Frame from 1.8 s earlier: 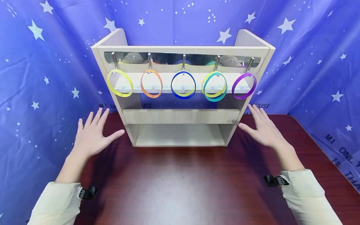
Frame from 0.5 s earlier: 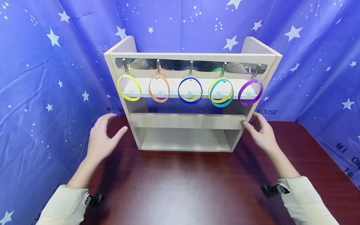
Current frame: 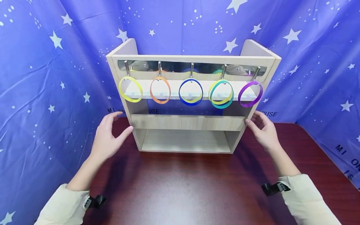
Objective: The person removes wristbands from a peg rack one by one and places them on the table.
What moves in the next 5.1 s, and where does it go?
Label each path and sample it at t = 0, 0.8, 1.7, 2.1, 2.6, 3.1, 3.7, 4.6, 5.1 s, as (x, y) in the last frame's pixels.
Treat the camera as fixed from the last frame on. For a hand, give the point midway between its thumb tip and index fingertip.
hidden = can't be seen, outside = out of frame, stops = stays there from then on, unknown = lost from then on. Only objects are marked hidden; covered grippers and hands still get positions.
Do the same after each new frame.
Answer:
left hand: (128, 121) (139, 122) (160, 122) (175, 124) (192, 125) (204, 126) (213, 125) (232, 120) (244, 117)

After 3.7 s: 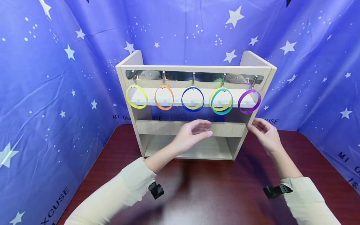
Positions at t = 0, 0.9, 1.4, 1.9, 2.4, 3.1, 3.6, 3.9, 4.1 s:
purple wristband: (249, 101) (249, 101) (249, 101) (249, 101) (250, 102) (256, 102) (261, 105) (261, 110) (258, 114)
left hand: (214, 130) (233, 125) (243, 122) (249, 117) (253, 115) (260, 113) (261, 112) (258, 115) (257, 118)

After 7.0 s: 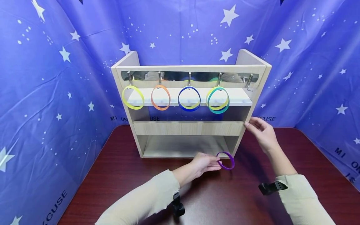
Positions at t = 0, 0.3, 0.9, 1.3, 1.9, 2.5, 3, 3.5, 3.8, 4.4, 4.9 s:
purple wristband: (226, 161) (226, 164) (228, 169) (232, 173) (231, 174) stops
left hand: (223, 160) (223, 164) (226, 169) (230, 173) (228, 173) (225, 173) (219, 168) (214, 162) (213, 155) (211, 144) (206, 134)

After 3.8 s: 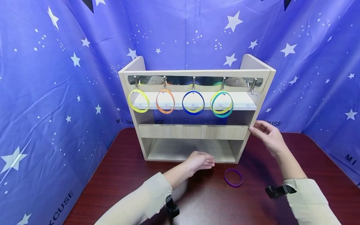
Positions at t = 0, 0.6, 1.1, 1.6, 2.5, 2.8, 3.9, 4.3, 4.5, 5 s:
left hand: (217, 159) (215, 148) (210, 137) (211, 131) (223, 119) (225, 119) (224, 112) stops

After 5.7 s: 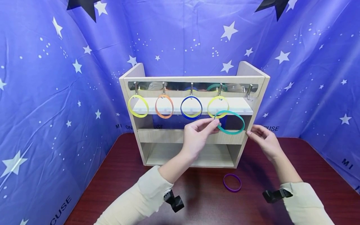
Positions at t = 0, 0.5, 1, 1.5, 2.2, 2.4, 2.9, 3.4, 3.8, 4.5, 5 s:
teal wristband: (229, 122) (229, 134) (225, 144) (223, 155) (217, 160) (216, 162) (214, 169) (213, 174) (214, 176) (215, 181) (215, 182)
left hand: (221, 121) (220, 131) (217, 142) (217, 153) (212, 158) (212, 160) (209, 169) (210, 175) (211, 179) (212, 183) (212, 184)

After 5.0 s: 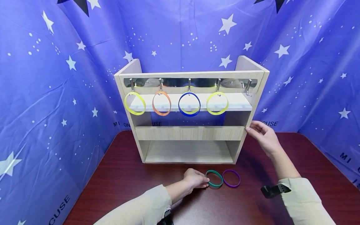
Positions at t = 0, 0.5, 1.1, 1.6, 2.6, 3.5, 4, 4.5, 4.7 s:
left hand: (211, 181) (210, 180) (211, 179) (211, 177) (217, 146) (218, 120) (220, 118) (221, 115) (221, 114)

